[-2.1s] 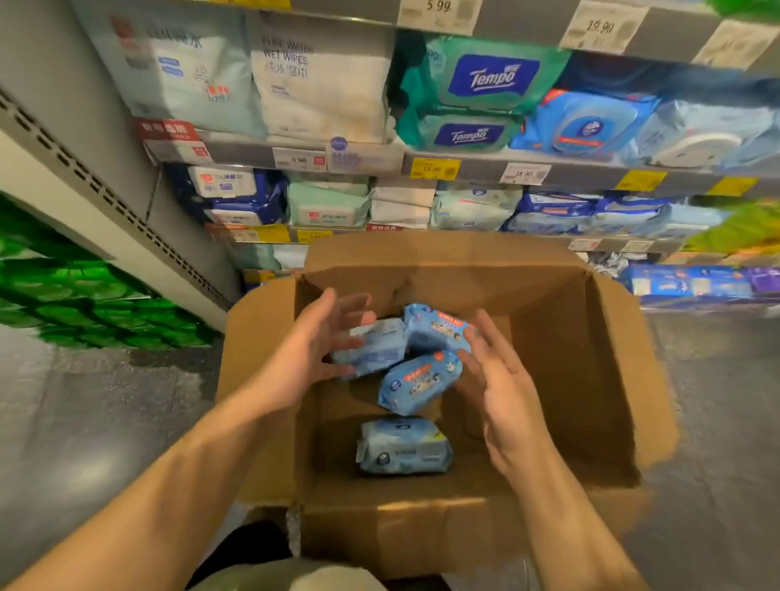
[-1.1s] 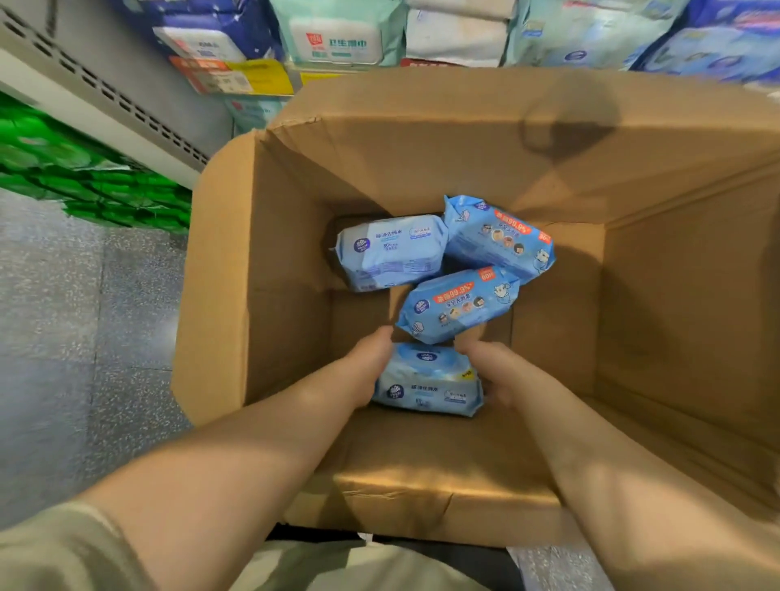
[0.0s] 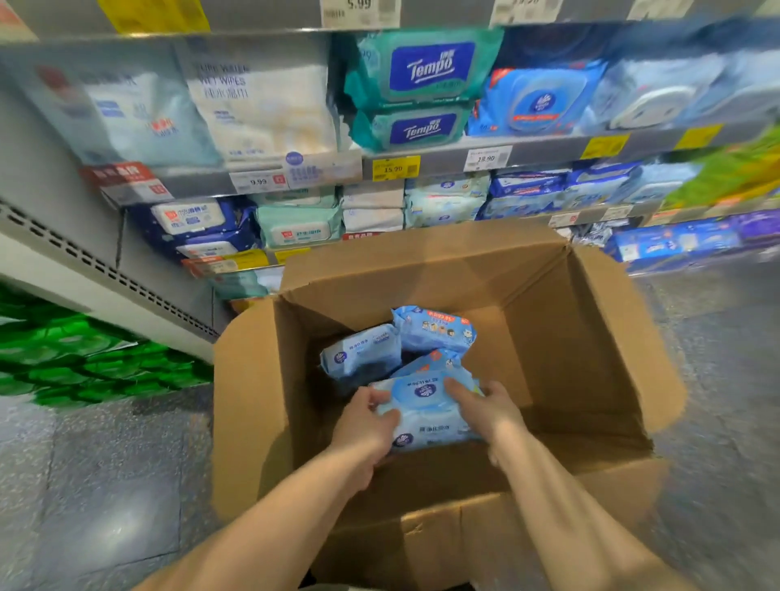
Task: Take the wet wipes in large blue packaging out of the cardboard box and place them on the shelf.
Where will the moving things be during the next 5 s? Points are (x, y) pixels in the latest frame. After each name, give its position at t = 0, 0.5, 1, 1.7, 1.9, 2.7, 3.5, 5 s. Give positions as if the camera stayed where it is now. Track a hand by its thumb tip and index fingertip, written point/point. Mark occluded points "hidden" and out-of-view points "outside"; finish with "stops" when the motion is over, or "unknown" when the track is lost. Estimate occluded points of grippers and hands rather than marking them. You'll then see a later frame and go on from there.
light blue wet wipes pack: (425, 406) (396, 306) (419, 270) (268, 138) (117, 26) outside outside outside
left hand: (394, 406)/(389, 394) (379, 314)/(348, 295) (411, 313)/(399, 242) (295, 117)/(279, 70) outside outside outside outside
right hand: (443, 379)/(466, 388) (422, 293)/(471, 269) (417, 235)/(545, 95) (390, 158)/outside (270, 159)/(354, 96) outside outside outside

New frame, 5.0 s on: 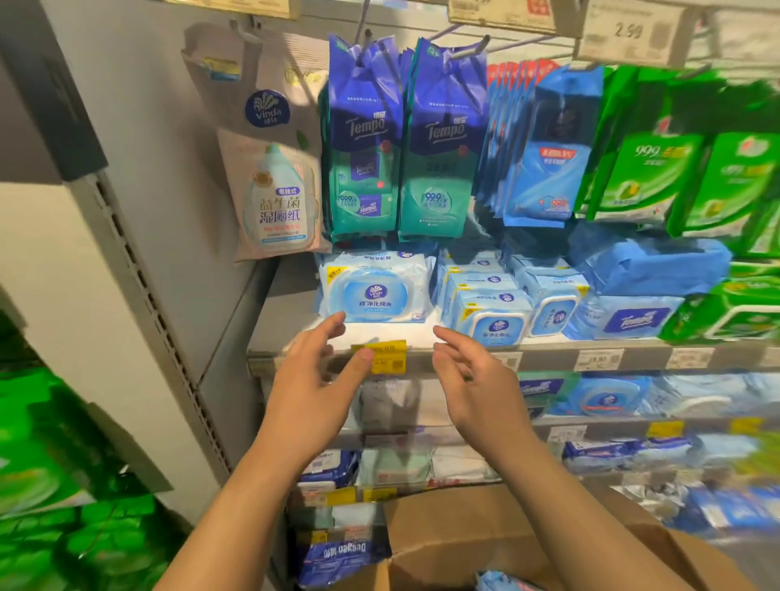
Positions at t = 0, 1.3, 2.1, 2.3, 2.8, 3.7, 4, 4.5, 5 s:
blue cartoon wet wipes pack with red label: outside outside outside outside outside (442, 401) (399, 312) (369, 292) (375, 315)
left hand: (365, 351)/(344, 309) outside outside outside outside (419, 427)/(402, 387) (381, 348)/(341, 283) (355, 327)/(325, 281) (358, 342)/(330, 315)
right hand: (438, 353)/(432, 331) outside outside outside outside (457, 473)/(474, 391) (428, 371)/(418, 283) (403, 326)/(377, 252) (402, 340)/(384, 266)

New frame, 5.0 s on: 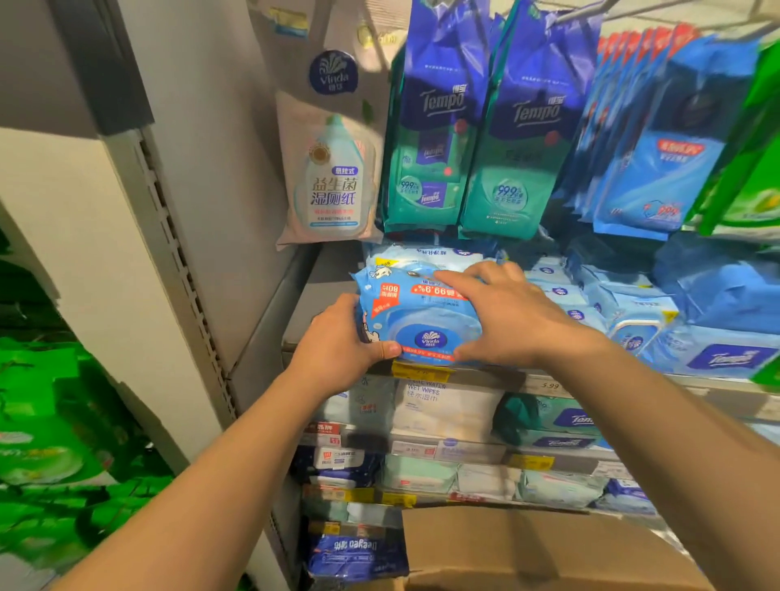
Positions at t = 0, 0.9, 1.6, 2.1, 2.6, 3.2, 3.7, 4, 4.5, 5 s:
blue cartoon wet wipes pack with red label: outside outside outside outside outside outside (564, 556) (518, 545) (413, 423) (307, 345)
left hand: (401, 343)/(373, 309) (391, 341)/(371, 307) outside outside outside outside outside/(634, 575) (581, 573)/(559, 536) (372, 490)/(372, 448) (347, 425)/(269, 345)
right hand: (450, 347)/(438, 261) (463, 358)/(491, 303) outside outside outside outside outside outside/(592, 550) (446, 405)/(386, 409) (336, 338)/(308, 340)

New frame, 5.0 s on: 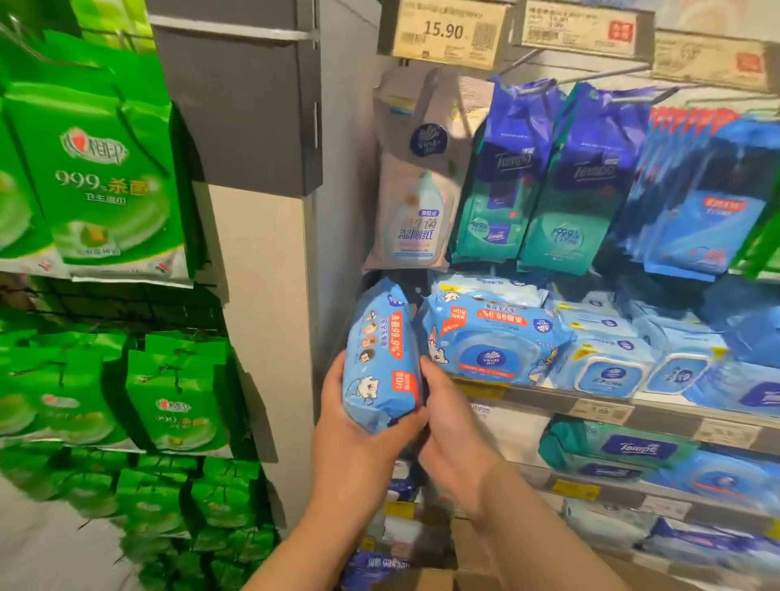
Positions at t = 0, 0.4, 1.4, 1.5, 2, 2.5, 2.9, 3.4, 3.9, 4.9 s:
blue cartoon wet wipes pack with red label: (383, 356) (394, 328) (393, 311) (394, 309) (390, 293) (397, 286) (401, 292) stops
left hand: (431, 421)/(363, 351) (421, 393)/(384, 326) (415, 360)/(401, 331) (415, 345)/(402, 323) (409, 269)/(417, 303) (409, 283)/(429, 281) (476, 477)/(486, 441) outside outside outside
right hand: (415, 350)/(389, 351) (425, 349)/(414, 331) (428, 371)/(427, 352) (431, 369)/(429, 350) (462, 379)/(455, 360) (488, 405)/(485, 379) (531, 527)/(533, 479) outside outside outside

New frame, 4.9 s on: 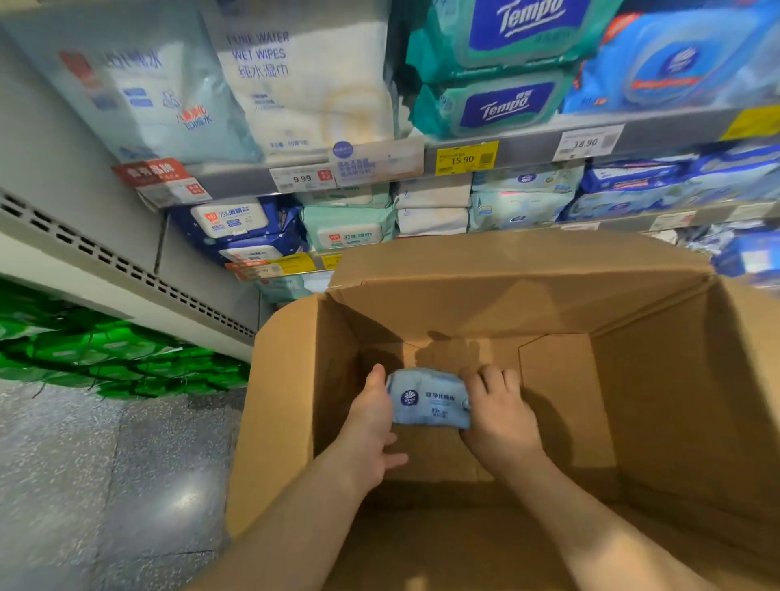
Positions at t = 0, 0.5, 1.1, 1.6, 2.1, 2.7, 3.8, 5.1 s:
light blue wet wipes pack: (429, 398) (474, 313) (155, 13) outside outside outside outside outside
left hand: (384, 366)/(393, 391) (378, 261)/(435, 310) outside outside unknown
right hand: (464, 424)/(464, 378) (523, 375)/(541, 273) (56, 135)/outside outside unknown

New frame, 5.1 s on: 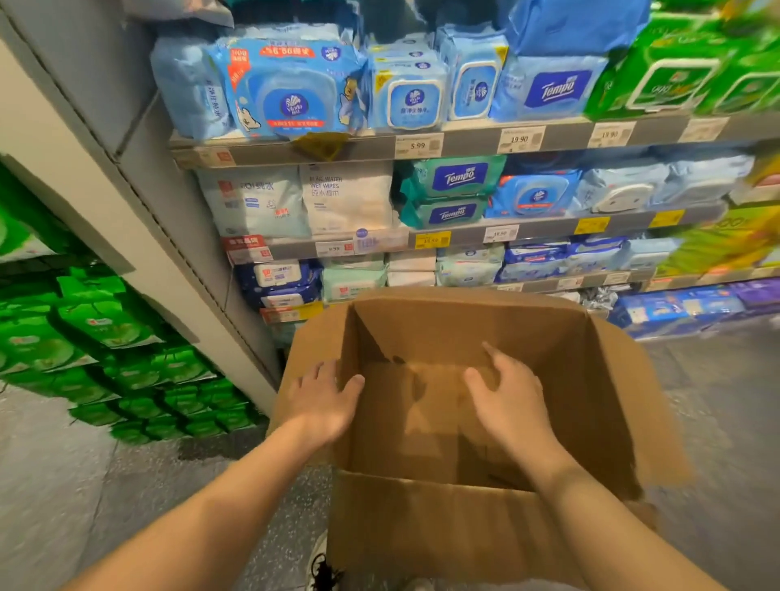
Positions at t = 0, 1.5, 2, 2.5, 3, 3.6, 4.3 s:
open brown cardboard box: (469, 420) outside outside outside outside outside outside
left hand: (358, 369)/(334, 358) (649, 577)/(638, 549) outside outside outside outside outside
right hand: (470, 368)/(485, 343) outside outside outside outside outside outside

